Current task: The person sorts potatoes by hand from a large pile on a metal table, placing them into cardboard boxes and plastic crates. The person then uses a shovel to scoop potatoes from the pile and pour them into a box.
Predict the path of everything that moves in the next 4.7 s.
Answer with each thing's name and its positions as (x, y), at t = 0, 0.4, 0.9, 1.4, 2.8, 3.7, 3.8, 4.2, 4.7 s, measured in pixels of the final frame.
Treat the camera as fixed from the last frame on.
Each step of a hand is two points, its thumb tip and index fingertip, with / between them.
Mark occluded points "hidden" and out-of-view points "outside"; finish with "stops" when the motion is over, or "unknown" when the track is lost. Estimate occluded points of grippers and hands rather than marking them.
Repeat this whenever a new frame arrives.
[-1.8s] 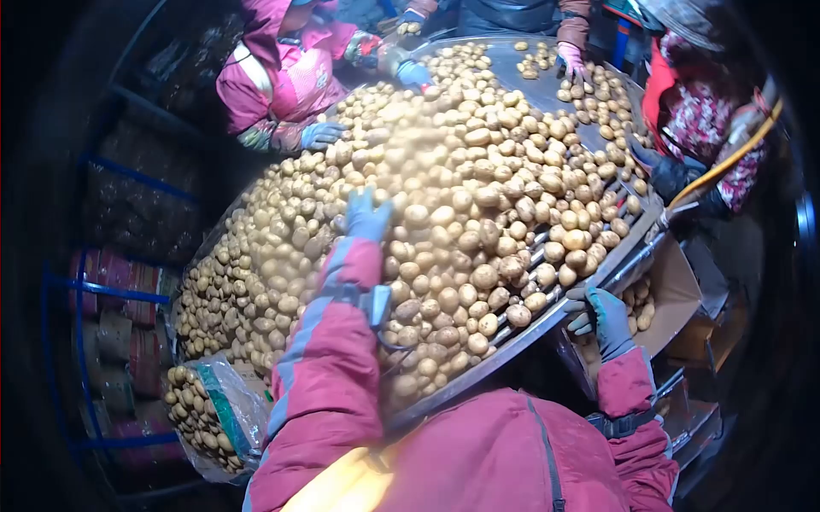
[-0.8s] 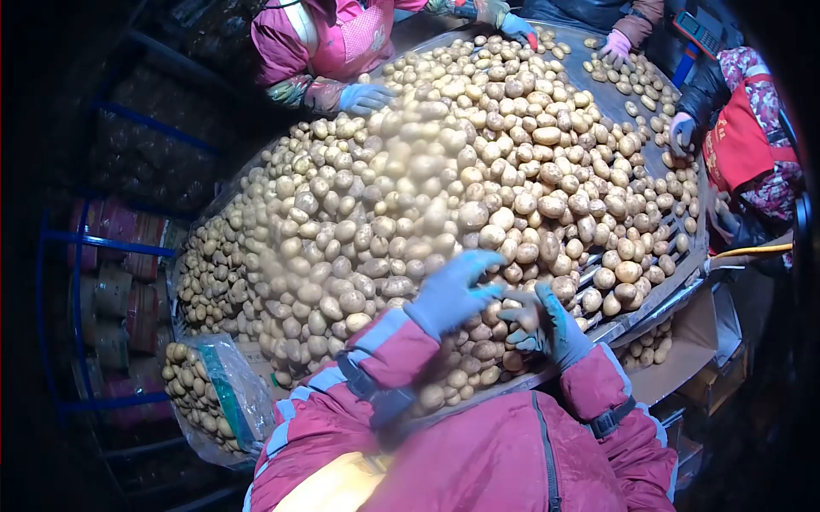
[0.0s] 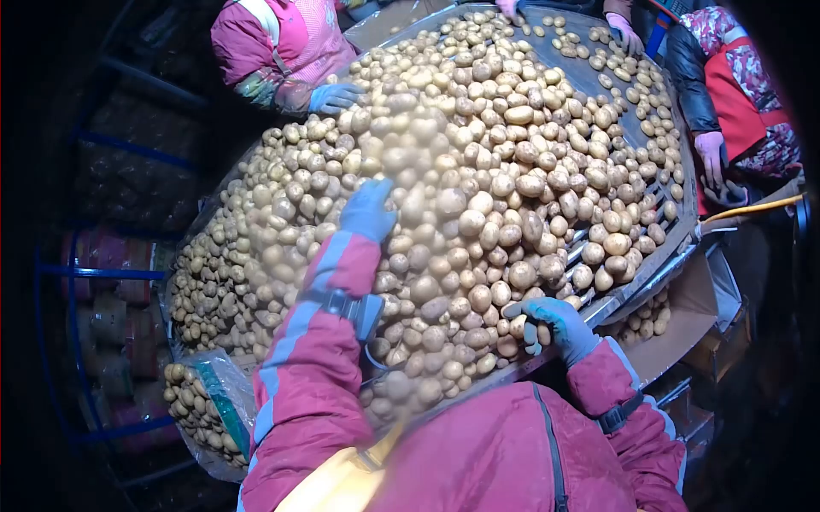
small tan potato: (543, 334) (555, 341) (625, 414) (667, 463) hidden hidden hidden hidden hidden
mottled brown potato: hidden (412, 226) (588, 365) (678, 446) hidden hidden hidden hidden hidden
round tan potato: hidden hidden hidden hidden hidden hidden hidden (552, 321) (571, 339)
left hand: (391, 202)/(390, 187) (410, 198)/(424, 194) (639, 382)/(648, 347) (668, 429)/(683, 408) (462, 222)/(445, 198) (499, 264)/(500, 239) (508, 266)/(505, 235) (542, 306)/(543, 272) (449, 215)/(443, 195)
right hand: (534, 306)/(512, 313) (549, 302)/(524, 316) (635, 356)/(613, 376) (686, 450)/(683, 431) (606, 314)/(587, 316) (553, 288)/(535, 291) (552, 294)/(538, 294) (557, 292)/(536, 301) (565, 320)/(553, 321)

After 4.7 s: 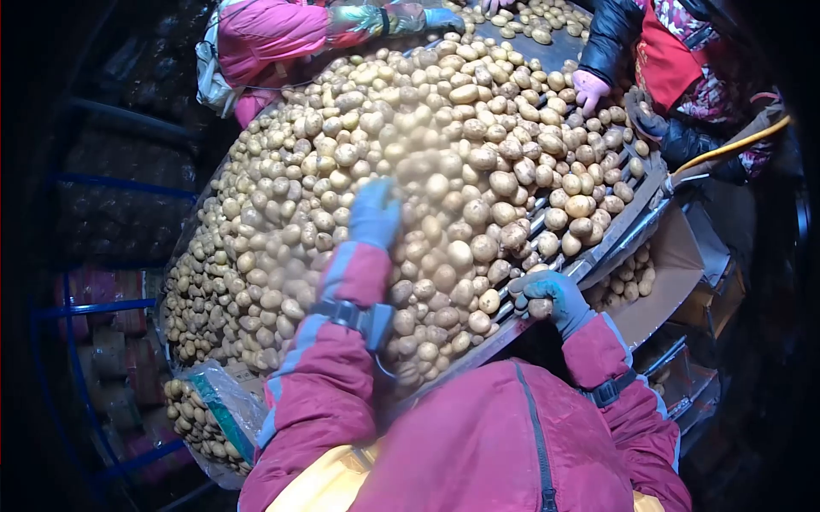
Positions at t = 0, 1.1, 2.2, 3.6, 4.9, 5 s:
round tan potato: (539, 307) (522, 294) (512, 294) (634, 350) hidden hidden
left hand: (400, 200)/(393, 181) (392, 169)/(400, 165) (393, 280)/(381, 253) (554, 331)/(555, 312) (364, 291)/(344, 269) (321, 308)/(308, 297)
right hand: (530, 288)/(518, 290) (512, 263)/(494, 274) (508, 236)/(470, 267) (637, 360)/(635, 333) (423, 312)/(418, 317) (425, 311)/(420, 316)

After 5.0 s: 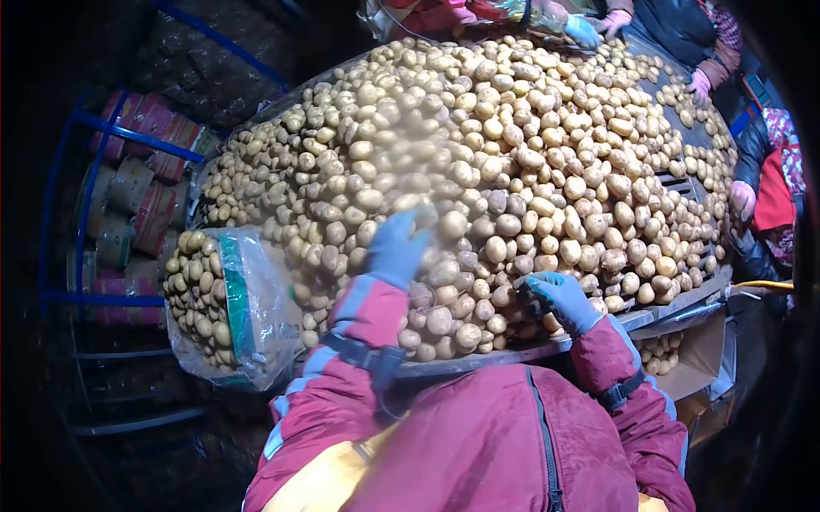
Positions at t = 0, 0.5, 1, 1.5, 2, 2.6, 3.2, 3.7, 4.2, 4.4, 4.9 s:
large oblong potato: hidden hidden hidden (483, 241) (524, 292) (527, 292) (588, 319) (658, 438) (630, 470) stops
left hand: (432, 231)/(419, 215) (437, 223)/(423, 197) (443, 227)/(436, 195) (465, 236)/(479, 215) (398, 239)/(404, 229) (444, 257)/(436, 227) (608, 331)/(610, 312) (630, 387)/(630, 384) (626, 392)/(626, 391) (624, 387)/(624, 387) (585, 313)/(588, 305)
right hand: (531, 283)/(520, 286) (526, 287)/(516, 288) (519, 291)/(509, 291) (519, 274)/(509, 263) (539, 282)/(522, 282) (534, 315)/(526, 281) (610, 357)/(610, 321) (665, 469)/(680, 456) (632, 489)/(633, 486) (639, 470)/(635, 461) (660, 374)/(647, 367)

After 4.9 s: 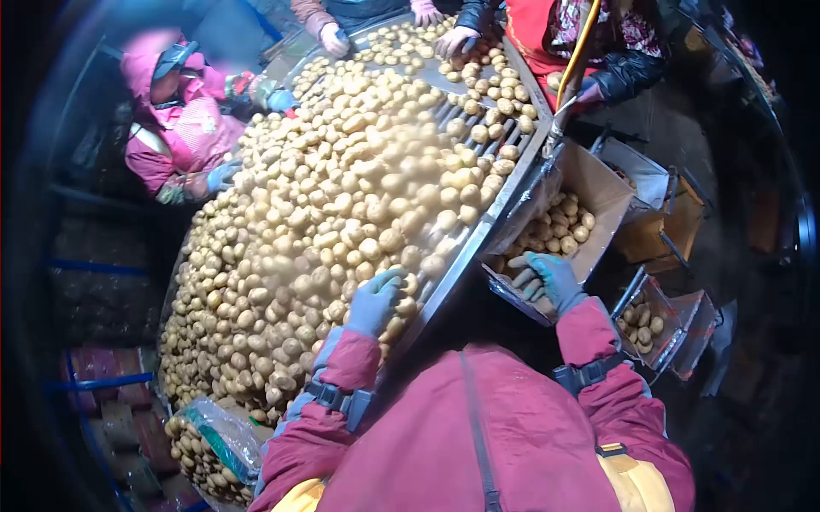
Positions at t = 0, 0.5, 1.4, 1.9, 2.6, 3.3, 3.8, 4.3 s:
large oblong potato: (656, 325) (656, 325) (656, 320) (655, 322) (674, 320) hidden hidden hidden
left hand: (397, 282)/(402, 273) (483, 276)/(488, 238) (474, 274)/(490, 238) (471, 273)/(492, 238) (473, 274)/(488, 239) (489, 279)/(491, 247) (402, 316)/(380, 282) (375, 359)/(361, 335)
right hand: (526, 257)/(513, 264) (621, 313)/(606, 315) (650, 317)/(663, 322) (648, 320)/(661, 324) (673, 323)/(681, 323) (640, 252)/(635, 245) (520, 240)/(513, 235) (509, 309)/(503, 307)

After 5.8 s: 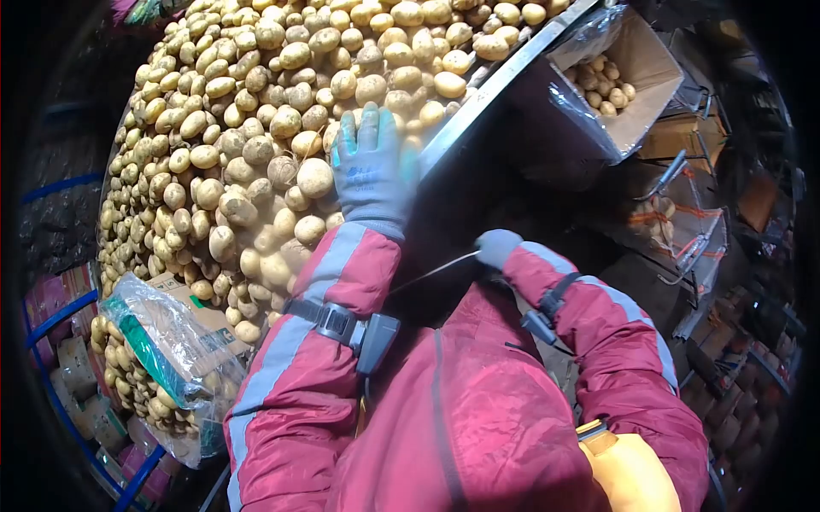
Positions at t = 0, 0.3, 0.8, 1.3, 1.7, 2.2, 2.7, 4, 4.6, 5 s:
thin white cord: (438, 269) (457, 303) (489, 308) (450, 316) (440, 319) hidden hidden hidden hidden hidden
small yellow potato: hidden hidden hidden hidden hidden hidden hidden hidden outside (667, 97)
right hand: (481, 255)/(481, 252) (530, 293)/(528, 292) (583, 309)/(586, 313) (488, 309)/(485, 294) (476, 328)/(466, 307) (503, 249)/(492, 240) (517, 76)/(501, 72) outside outside (682, 93)/(658, 88)

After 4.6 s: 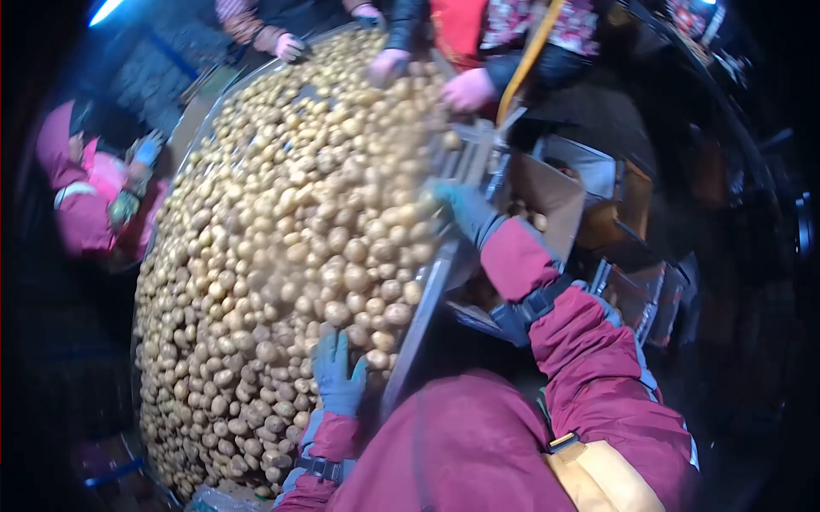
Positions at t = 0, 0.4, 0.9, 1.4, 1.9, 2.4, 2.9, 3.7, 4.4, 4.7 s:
small yellow potato: (429, 200) (556, 280) hidden hidden hidden hidden hidden hidden hidden hidden
large round potato: hidden hidden hidden hidden hidden hidden hidden (300, 314) (317, 339) (383, 344)
pale oval potato: hidden hidden hidden hidden hidden hidden hidden hidden (378, 311) (417, 352)
left hand: (364, 362)/(343, 334) (371, 353)/(341, 326) (367, 350)/(336, 324) (369, 306)/(345, 266) (321, 250)/(318, 224) (260, 285)/(237, 275) (335, 286)/(323, 265) (281, 314)/(301, 291) (281, 325)/(317, 306) (366, 324)/(385, 307)
right hand: (432, 191)/(419, 198) (570, 267)/(547, 271) (562, 254)/(534, 259) (418, 292)/(407, 300) (365, 245)/(358, 242) (428, 195)/(430, 182) (431, 195)/(431, 181) (359, 245)/(369, 229) (353, 283)/(347, 302) (389, 324)/(377, 341)

